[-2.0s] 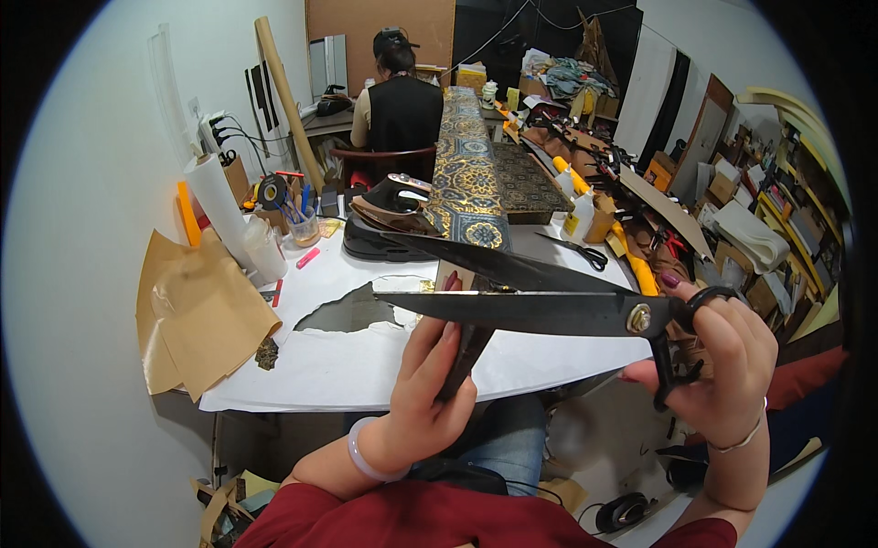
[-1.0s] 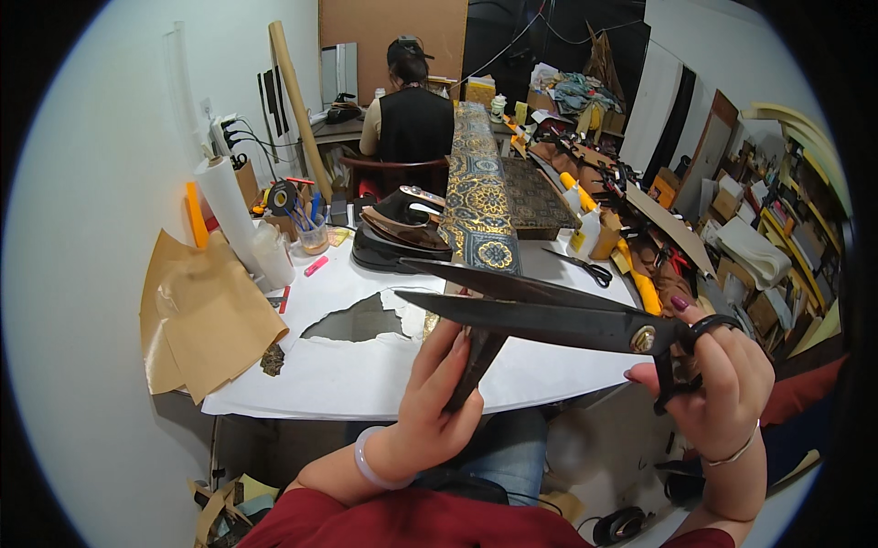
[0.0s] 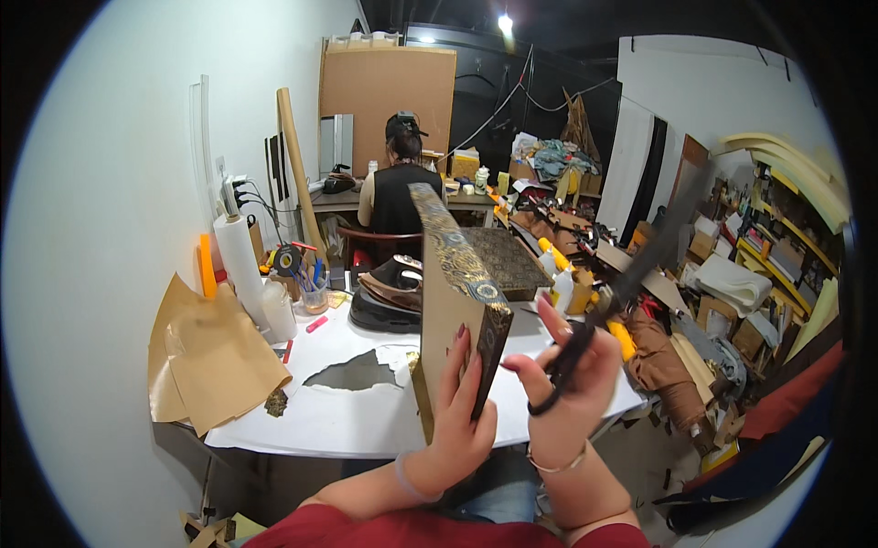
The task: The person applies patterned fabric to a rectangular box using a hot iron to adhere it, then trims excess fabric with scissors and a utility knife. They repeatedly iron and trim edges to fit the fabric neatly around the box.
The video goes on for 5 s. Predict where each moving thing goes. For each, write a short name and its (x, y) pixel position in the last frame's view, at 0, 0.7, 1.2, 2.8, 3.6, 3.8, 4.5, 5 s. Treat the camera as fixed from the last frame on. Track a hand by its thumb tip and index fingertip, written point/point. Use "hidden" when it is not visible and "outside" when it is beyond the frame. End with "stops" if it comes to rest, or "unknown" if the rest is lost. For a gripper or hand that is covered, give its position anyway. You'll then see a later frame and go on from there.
large black tailor's scissors: (628, 285) (627, 266) (601, 231) (622, 342) (644, 342) (649, 341) (656, 340) (706, 280)
box panel covered in patterned fabric: (456, 308) (484, 322) (462, 317) (511, 304) (509, 306) (510, 307) (516, 306) (528, 303)
left hand: (483, 397)/(474, 347) (419, 266)/(410, 244) (386, 307)/(383, 276) (501, 378)/(487, 326) (505, 377)/(498, 324) (508, 377)/(501, 322) (511, 379)/(505, 323) (517, 388)/(523, 326)
right hand: (507, 356)/(561, 324) (572, 327)/(597, 315) (588, 242)/(589, 246) (645, 396)/(687, 341) (664, 401)/(698, 347) (675, 398)/(704, 346) (688, 393)/(715, 346) (654, 395)/(693, 363)

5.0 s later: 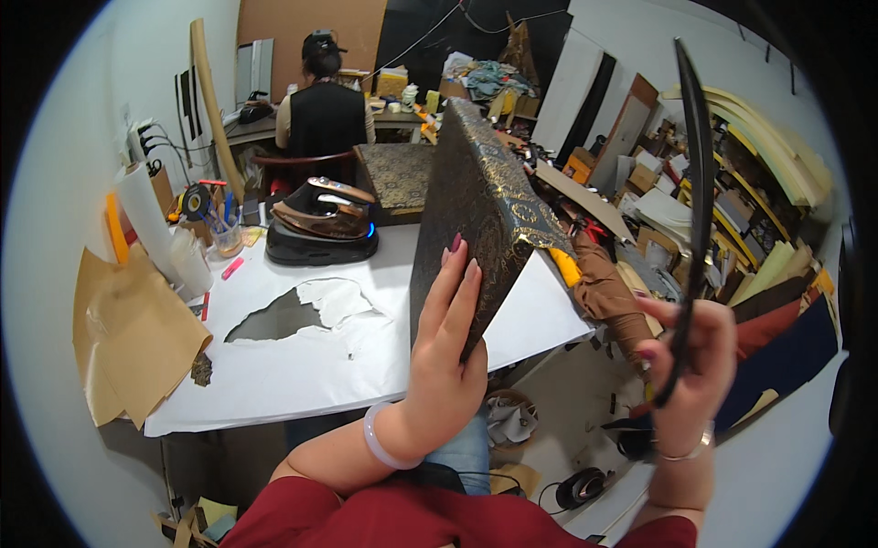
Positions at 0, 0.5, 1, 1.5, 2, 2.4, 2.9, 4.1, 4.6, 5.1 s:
large black tailor's scissors: (701, 219) (658, 290) (660, 231) (651, 207) (589, 173) (593, 185) (631, 337) (633, 317) stops
box panel covered in patterned fabric: (473, 226) (506, 235) (495, 253) (472, 246) (457, 245) (455, 240) (478, 233) (459, 235) stops
left hand: (463, 331)/(469, 257) (515, 333)/(550, 283) (410, 175)/(382, 151) (324, 155)/(342, 169) (242, 180)/(206, 151) (517, 228)/(555, 193) (519, 231)/(555, 205) (518, 252)/(551, 230) stops
right hand: (636, 347)/(678, 311) (601, 367)/(613, 350) (574, 277)/(610, 273) (594, 265)/(613, 255) (543, 248)/(558, 228) (547, 257)/(563, 239) (643, 425)/(634, 392) (658, 426)/(672, 377) (658, 422)/(674, 379) (653, 417)/(674, 382)

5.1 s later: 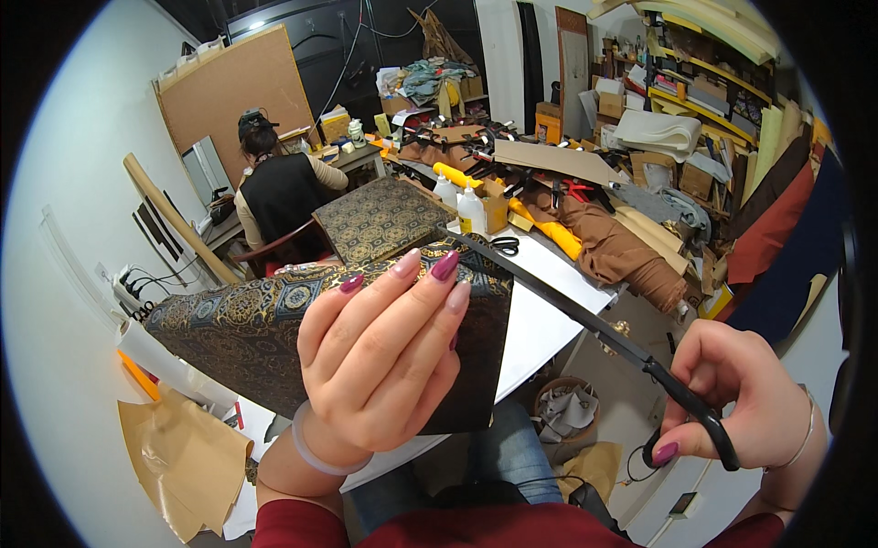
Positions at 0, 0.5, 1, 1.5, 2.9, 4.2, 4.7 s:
large black tailor's scissors: (606, 333) (657, 282) (607, 333) (610, 340) (614, 355) (553, 250) (652, 305)
box panel covered in patterned fabric: (350, 342) (346, 346) (340, 357) (350, 360) (354, 359) (354, 339) (445, 312)
small patterned fabric scrap: hidden hidden (479, 321) (470, 339) (477, 363) (127, 401) (216, 402)
left hand: (426, 331)/(448, 289) (421, 322)/(447, 282) (427, 347)/(431, 305) (436, 346)/(437, 339) (450, 370)/(429, 373) (169, 406)/(140, 383) (306, 250)/(320, 240)
right hand: (653, 457)/(687, 389) (657, 391)/(704, 341) (676, 348)/(707, 313) (700, 339)/(710, 320) (686, 361)/(732, 330) (488, 348)/(531, 315) (543, 376)/(600, 356)

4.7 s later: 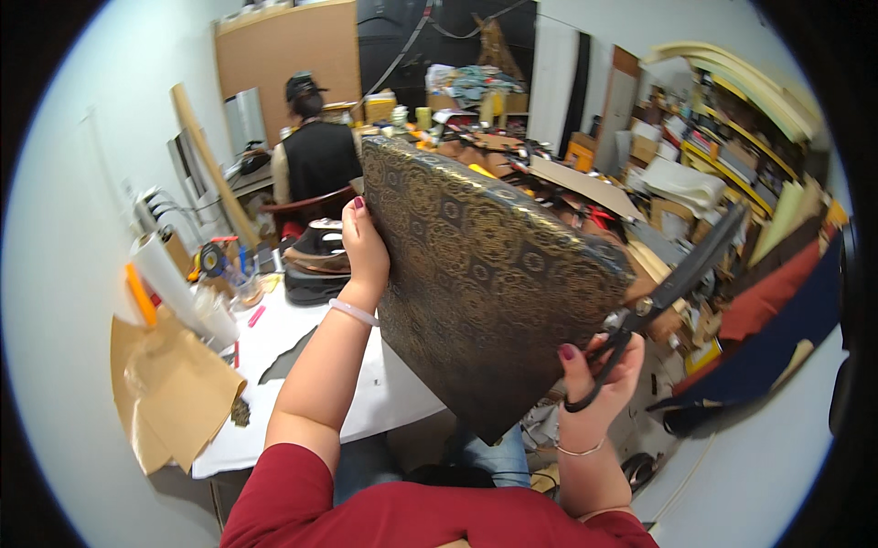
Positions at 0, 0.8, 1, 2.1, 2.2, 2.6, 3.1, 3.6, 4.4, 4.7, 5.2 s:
large black tailor's scissors: (656, 301) (587, 258) (665, 243) (598, 293) (599, 293) (603, 295) (626, 273) (616, 303) (610, 300) (614, 300) (622, 199)
box panel covered in patterned fabric: (480, 281) (420, 259) (436, 246) (464, 253) (465, 253) (468, 253) (468, 257) (469, 255) (468, 255) stops
small patterned fabric scrap: (255, 310) (433, 330) (425, 321) (425, 356) (424, 356) (427, 358) (429, 356) (428, 354) (426, 356) (425, 356) (404, 331)
left hand: (358, 203)/(369, 200) (475, 359)/(433, 322) (454, 351)/(423, 319) (456, 385)/(447, 327) stops
right hand: (559, 346)/(607, 338) (553, 330)/(568, 312) (604, 340)/(639, 297) (618, 345)/(660, 273) (618, 348)/(658, 274) (625, 349)/(664, 275) (639, 346)/(681, 278) (635, 362)/(674, 275) (631, 369)/(669, 292) (633, 364)/(673, 294) (597, 285)/(617, 263)

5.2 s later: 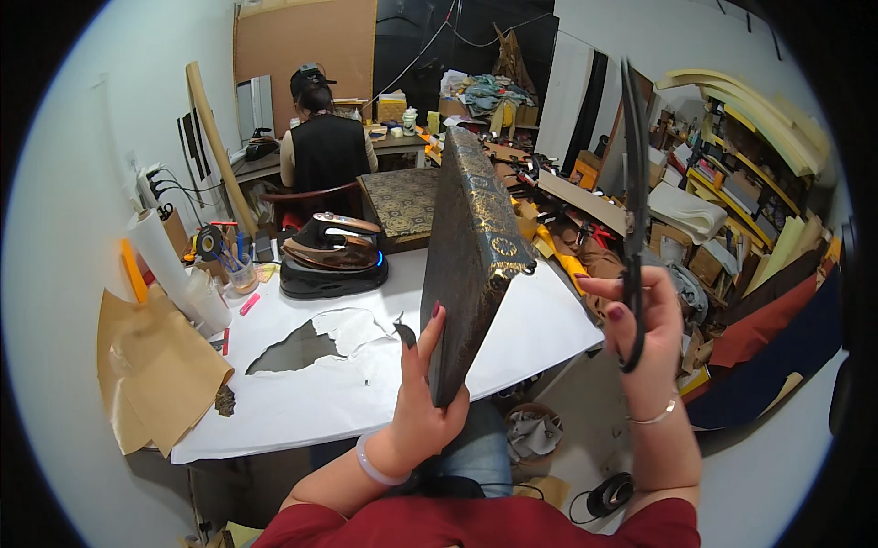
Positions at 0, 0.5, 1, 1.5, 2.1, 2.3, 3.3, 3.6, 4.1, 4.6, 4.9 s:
large black tailor's scissors: (635, 219) (573, 324) (566, 295) (539, 218) (502, 136) (487, 127) (565, 194) (561, 314) (490, 298) (469, 304) (469, 306)
box panel covered in patterned fabric: (469, 260) (355, 308) (421, 307) (504, 334) (424, 288) (422, 293) (364, 255) (375, 270) (369, 273) stops
small patterned fabric scrap: (405, 333) hidden hidden hidden hidden hidden (329, 344) (345, 369) (342, 372) (337, 377) (336, 377)
left hand: (454, 377)/(408, 322) (317, 334)/(293, 312) (291, 317)/(305, 303) (387, 370)/(398, 353) (352, 381)/(376, 375) (359, 383)/(411, 393) (373, 377)/(345, 325) (388, 391)/(362, 346) (390, 399)/(356, 353) (388, 400)/(343, 356) (388, 403)/(344, 360)
right hand: (605, 302)/(625, 282) (554, 368)/(555, 373) (526, 333)/(525, 330) (586, 250)/(560, 248) (464, 166)/(451, 171) (446, 163)/(436, 168) (538, 246)/(569, 221) (559, 369)/(628, 276) (537, 345)/(578, 269) (516, 365)/(551, 275) (515, 363)/(551, 275)

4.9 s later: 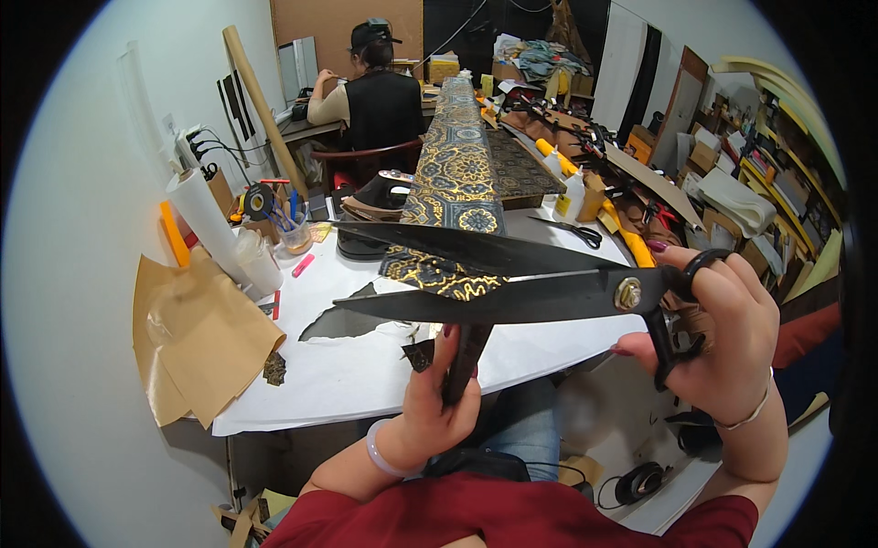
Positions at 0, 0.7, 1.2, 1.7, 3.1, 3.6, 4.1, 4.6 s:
large black tailor's scissors: (593, 288) (622, 295) (631, 295) (614, 147) (436, 123) (475, 127) (732, 242) (700, 320)
box panel covered in patterned fabric: (456, 240) (479, 238) (478, 242) (473, 237) (447, 299) (466, 295) (506, 233) (489, 242)
small patterned fabric scrap: (420, 353) (434, 356) (434, 355) (426, 339) (190, 17) (360, 236) (461, 287) (480, 300)
patterned fabric offcut: hidden hidden hidden (405, 4) (195, 20) (364, 239) (464, 291) (483, 303)
left hand: (471, 381)/(435, 336) (476, 383)/(462, 332) (476, 382)/(460, 332) (476, 371)/(447, 324) (154, 42)/outside (485, 365)/(363, 242) (510, 342)/(459, 292) (539, 341)/(484, 306)
right hand: (626, 351)/(685, 267) (662, 350)/(718, 280) (675, 357)/(729, 301) (639, 298)/(698, 229) (528, 213)/(546, 181) (540, 216)/(567, 185) (702, 372)/(789, 298) (714, 416)/(790, 336)

